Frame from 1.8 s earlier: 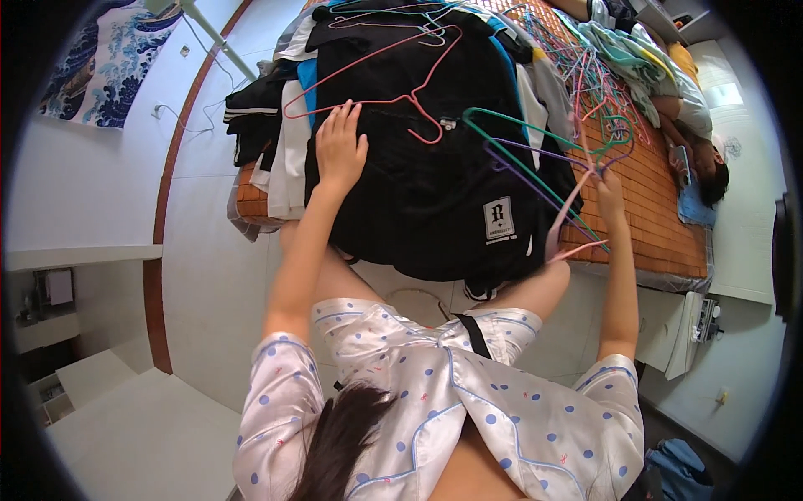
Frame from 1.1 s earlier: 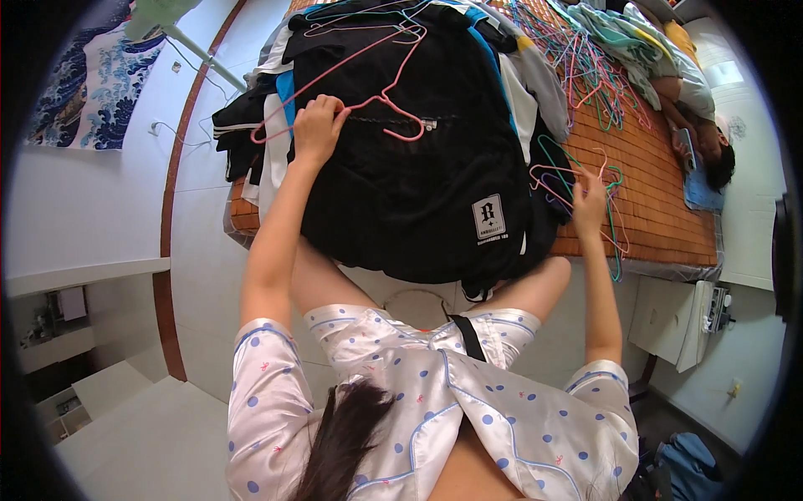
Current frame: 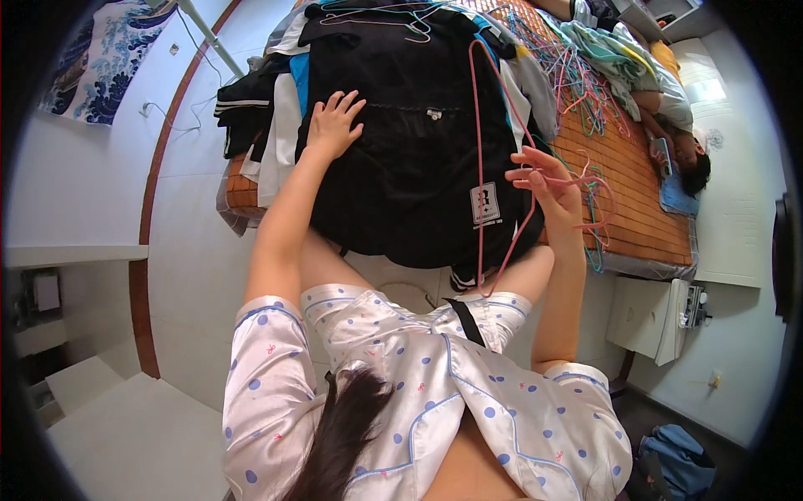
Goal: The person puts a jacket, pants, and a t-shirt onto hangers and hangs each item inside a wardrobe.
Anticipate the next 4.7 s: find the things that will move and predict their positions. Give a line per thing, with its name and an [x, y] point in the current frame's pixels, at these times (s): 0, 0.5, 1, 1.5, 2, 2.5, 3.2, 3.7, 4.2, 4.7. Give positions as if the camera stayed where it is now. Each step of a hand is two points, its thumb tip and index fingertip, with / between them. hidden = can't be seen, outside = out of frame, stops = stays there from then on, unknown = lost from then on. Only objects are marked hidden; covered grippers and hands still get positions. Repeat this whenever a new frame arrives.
coral pink hanger: [508, 173] [518, 155] [427, 64] [379, 96] [412, 122] [427, 132] [424, 169] [394, 147] [466, 142] [687, 81]
black pants with white patch: [414, 188] [406, 189] [402, 204] [395, 216] [385, 212] [403, 220] [406, 221] [404, 234] [444, 249] [696, 150]
left hand: [361, 121]/[363, 99] [346, 145]/[344, 141] [349, 179]/[327, 174] [330, 186]/[307, 184] [294, 180]/[272, 175] [377, 159]/[344, 152] [322, 178]/[296, 168] [286, 167]/[263, 163] [307, 152]/[280, 144] outside
right hand: [533, 174]/[524, 153] [582, 146]/[548, 128] [505, 29]/[461, 30] [436, 39]/[406, 61] [464, 78]/[454, 101] [449, 108]/[443, 121] [497, 148]/[486, 162] [557, 167]/[548, 174] [587, 197]/[584, 183] [756, 219]/[763, 202]

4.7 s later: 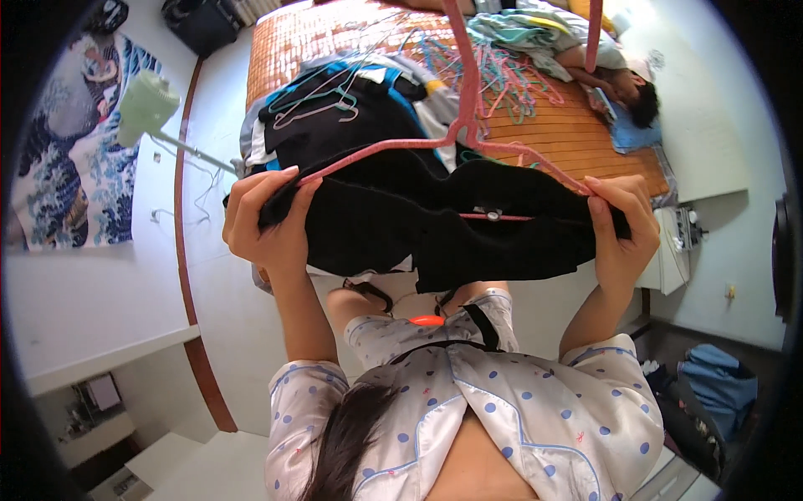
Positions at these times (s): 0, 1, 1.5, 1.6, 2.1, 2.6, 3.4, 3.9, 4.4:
coral pink hanger: [462, 153] [756, 319] [763, 336] [762, 344] [759, 369] [758, 378] hidden [748, 407] hidden
black pants with white patch: [433, 232] [638, 285] [671, 323] [679, 321] [697, 337] [698, 357] [709, 415] [702, 412] [700, 404]
left hand: [314, 172]/[283, 169] [738, 231]/[746, 223] [749, 274]/[756, 269] [751, 285]/[758, 281] [754, 314]/[761, 311] [756, 332]/[756, 330] [754, 378]/[759, 379] [750, 384]/[753, 385] [752, 371]/[755, 372]
right hand: [592, 194]/[595, 177] [724, 392]/[724, 387] [742, 381]/[743, 380] [739, 382]/[739, 384] [737, 396]/[736, 398] [738, 403]/[736, 404] [735, 434]/[732, 436] [725, 438]/[723, 442] [725, 430]/[722, 437]

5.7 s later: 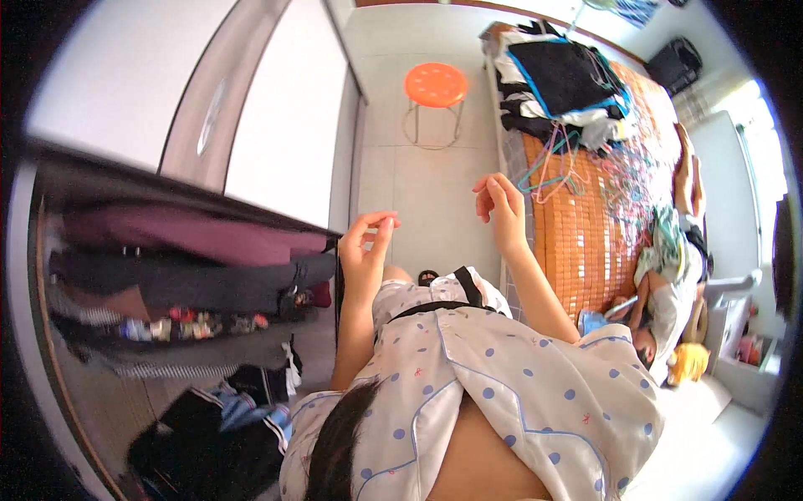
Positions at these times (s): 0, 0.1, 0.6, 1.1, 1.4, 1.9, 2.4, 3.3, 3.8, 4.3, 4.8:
black t-shirt with round print: [562, 75] [562, 75] [562, 75] [562, 75] [562, 75] [562, 75] [562, 75] [562, 75] [563, 65] [541, 60] [535, 85]
left hand: [387, 220]/[391, 215] [409, 196]/[414, 194] [480, 86]/[486, 94] [508, 35]/[514, 44] [519, 23]/[524, 32] [560, 22]/[563, 30] [546, 52]/[548, 50] [522, 63]/[520, 60] [522, 58]/[514, 56] [523, 55]/[525, 69] [527, 74]/[525, 82]
right hand: [490, 179]/[476, 191] [509, 177]/[493, 187] [544, 130]/[532, 134] [554, 90]/[544, 93] [564, 70]/[555, 71] [578, 78]/[569, 75] [520, 90]/[513, 87] [528, 89]/[541, 87] [529, 68]/[529, 76] [493, 63]/[493, 68] [564, 95]/[577, 91]

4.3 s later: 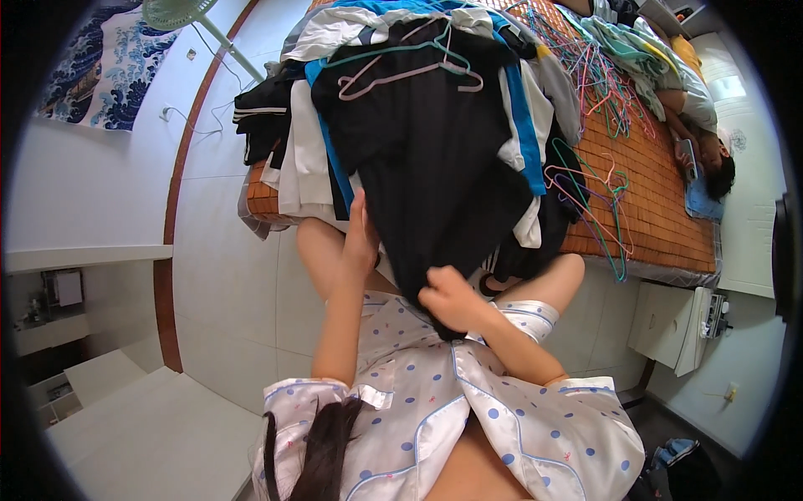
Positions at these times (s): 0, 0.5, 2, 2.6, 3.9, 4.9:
black t-shirt with round print: [427, 169] [418, 175] [410, 182] [414, 168] [419, 159] [519, 253]
teal hanger: [404, 53] [404, 53] [395, 138] [544, 180] [598, 202] [598, 202]
pale pink hanger: [408, 69] [408, 69] [402, 142] [552, 185] [602, 202] [602, 202]
left hand: [364, 193]/[389, 190] [370, 176]/[375, 177] [364, 177]/[375, 179] [359, 176]/[366, 179] [409, 229]/[395, 210] [383, 215]/[390, 197]
right hand: [421, 291]/[426, 289] [452, 122]/[453, 92] [436, 159]/[414, 151] [607, 145]/[595, 153] [426, 228]/[437, 174] [662, 279]/[648, 232]

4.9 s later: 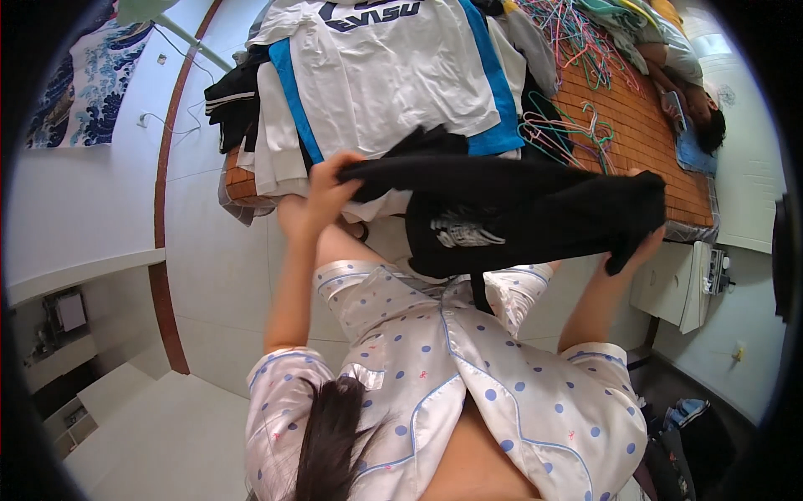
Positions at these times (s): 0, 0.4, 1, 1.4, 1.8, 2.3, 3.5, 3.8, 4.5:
black t-shirt with round print: [502, 207] [424, 327] [418, 144] [412, 139] [408, 153] [418, 161] stops
pale pink hanger: [571, 132] [571, 132] [571, 132] [571, 132] [571, 132] [571, 132] [588, 146] [590, 138] [592, 144]
left hand: [358, 182]/[364, 162] [192, 385]/[200, 386] [342, 166]/[315, 136] [302, 154]/[299, 160] [258, 180]/[254, 184] [420, 149]/[407, 113] unknown
right hand: [657, 226]/[637, 178] [684, 242]/[681, 217] [528, 169]/[538, 152] [493, 172]/[508, 165] [492, 201]/[503, 206] [501, 185]/[501, 192] [596, 145]/[597, 143] [601, 137]/[601, 130] [596, 141]/[590, 129]

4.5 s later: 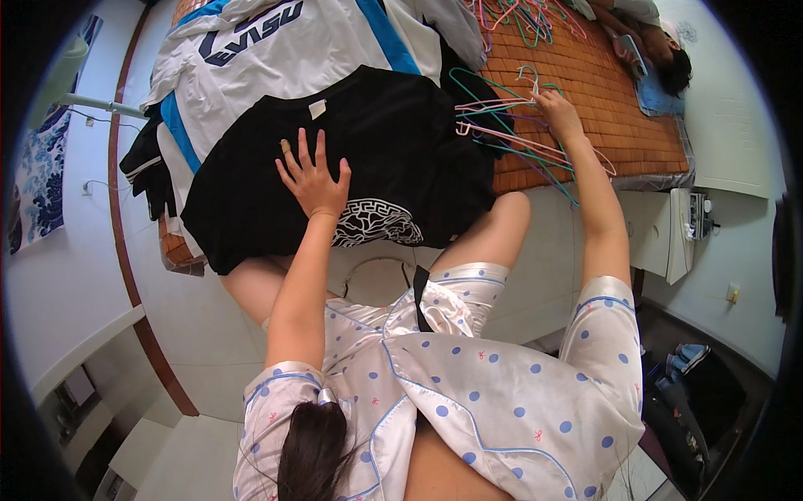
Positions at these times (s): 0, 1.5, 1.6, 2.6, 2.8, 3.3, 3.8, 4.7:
black t-shirt with round print: [351, 163] [351, 163] [351, 163] [349, 181] [347, 181] [348, 179] [350, 184] [347, 188]
pale pink hanger: [529, 123] [320, 119] [313, 108] [263, 126] [284, 129] [292, 154] [322, 149] [323, 157]
left hand: [340, 158]/[321, 129] [303, 125]/[292, 103] [300, 124]/[290, 102] [242, 181]/[239, 168] [249, 171]/[246, 167] [260, 177]/[258, 175] [249, 190]/[251, 186] [237, 190]/[241, 189]
right hand: [541, 102]/[532, 89] [358, 54]/[343, 61] [351, 35]/[332, 43] [322, 42]/[322, 70] [354, 59]/[349, 76] [361, 92]/[355, 107] [401, 89]/[405, 113] [404, 106]/[415, 126]

